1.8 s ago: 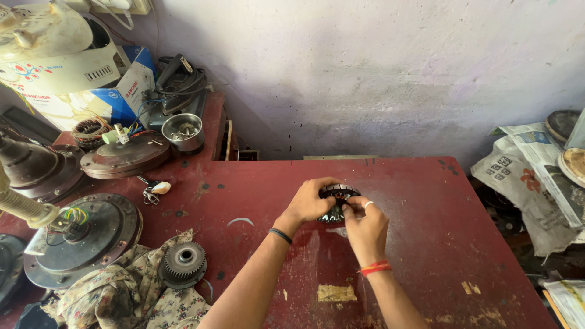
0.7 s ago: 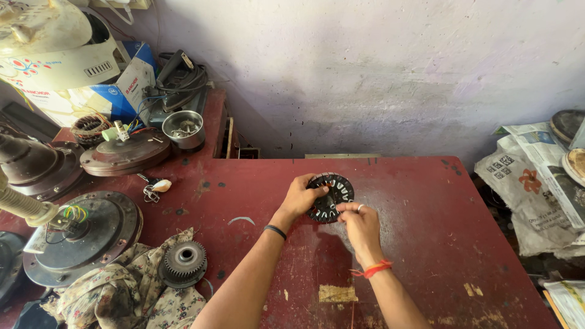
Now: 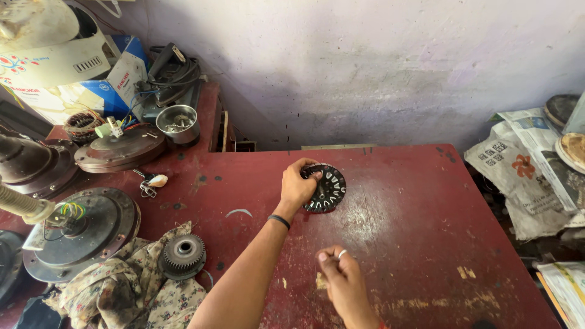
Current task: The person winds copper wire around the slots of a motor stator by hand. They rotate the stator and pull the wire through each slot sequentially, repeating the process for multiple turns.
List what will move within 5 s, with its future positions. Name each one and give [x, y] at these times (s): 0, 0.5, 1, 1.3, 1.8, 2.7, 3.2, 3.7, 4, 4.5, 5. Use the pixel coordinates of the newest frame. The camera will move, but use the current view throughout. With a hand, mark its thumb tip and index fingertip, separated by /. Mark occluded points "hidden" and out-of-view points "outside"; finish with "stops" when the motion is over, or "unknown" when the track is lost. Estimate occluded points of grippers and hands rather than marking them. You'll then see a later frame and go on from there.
black round motor stator: [323, 188] [322, 190] [326, 192] [324, 190] [328, 191] [337, 191] [336, 191] [338, 193] [337, 194] [336, 194] [329, 191]
thin copper wire: hidden hidden [377, 258] hidden hidden hidden hidden [349, 263] [350, 261] [349, 262] [343, 261]
left hand: [320, 173]/[316, 165] [320, 175]/[316, 167] [325, 176]/[321, 167] [326, 177]/[326, 165] [331, 186]/[334, 161] [333, 176]/[336, 164] [334, 176]/[334, 173] [341, 180]/[342, 168] [342, 180]/[347, 166] [343, 186]/[345, 167] [332, 166]/[330, 175]
right hand: [319, 259]/[315, 265] [359, 262]/[353, 244] [350, 199]/[345, 215] [330, 190]/[327, 195] [337, 195]/[335, 195] [343, 168]/[345, 168] [349, 182]/[348, 179] [353, 183]/[356, 179] [353, 188]/[354, 186] [351, 187]/[351, 188] [339, 193]/[338, 193]

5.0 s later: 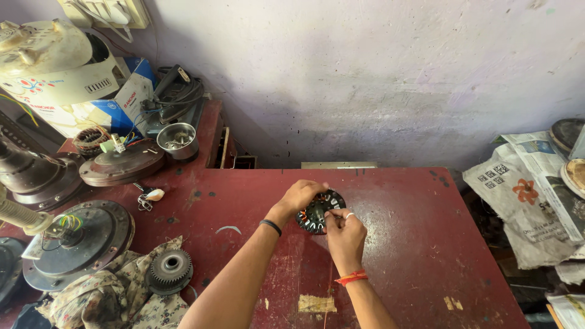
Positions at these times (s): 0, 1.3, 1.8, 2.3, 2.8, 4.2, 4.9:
thin copper wire: [329, 283] [334, 292] [336, 316] hidden hidden hidden [323, 286]
left hand: [322, 186]/[322, 194] [321, 198]/[319, 184] [322, 198]/[319, 186] [322, 199]/[320, 188] [319, 199]/[321, 190] [329, 197]/[326, 186] [326, 196]/[321, 185]
right hand: [328, 214]/[328, 213] [327, 236]/[323, 236] [318, 258]/[315, 259] [309, 281]/[305, 284] [332, 199]/[333, 190] [334, 214]/[330, 220] [322, 236]/[316, 242]

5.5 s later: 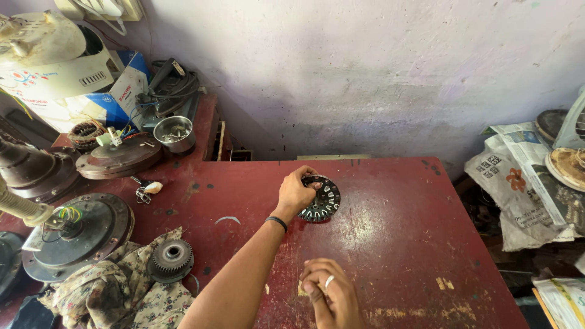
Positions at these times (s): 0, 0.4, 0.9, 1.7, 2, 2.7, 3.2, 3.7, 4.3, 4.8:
thin copper wire: [332, 286] [343, 302] [352, 300] [334, 259] [332, 258] [329, 265] [326, 270] [324, 275] [325, 284] [325, 292]
left hand: [319, 184]/[315, 176] [318, 184]/[316, 176] [325, 194]/[321, 178] [329, 193]/[329, 180] [329, 197]/[335, 186] [325, 197]/[331, 186] [319, 192]/[327, 184] [313, 185]/[318, 182] [308, 185]/[307, 176] [308, 186]/[306, 177]
right hand: [308, 281]/[304, 289] [320, 221]/[326, 234] [321, 218]/[324, 218] [337, 186]/[338, 188] [336, 188]/[339, 188] [331, 210]/[331, 207] [333, 203]/[336, 201] [328, 203]/[330, 200] [322, 210]/[319, 207] [318, 246]/[311, 246]

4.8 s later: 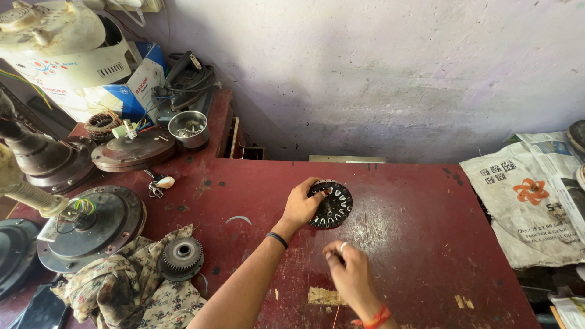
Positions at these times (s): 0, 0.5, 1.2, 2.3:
thin copper wire: [337, 306] [328, 269] [316, 218] [316, 218]
right hand: [330, 255]/[324, 255] [335, 221]/[344, 209] [334, 184]/[338, 179] [334, 190]/[337, 187]

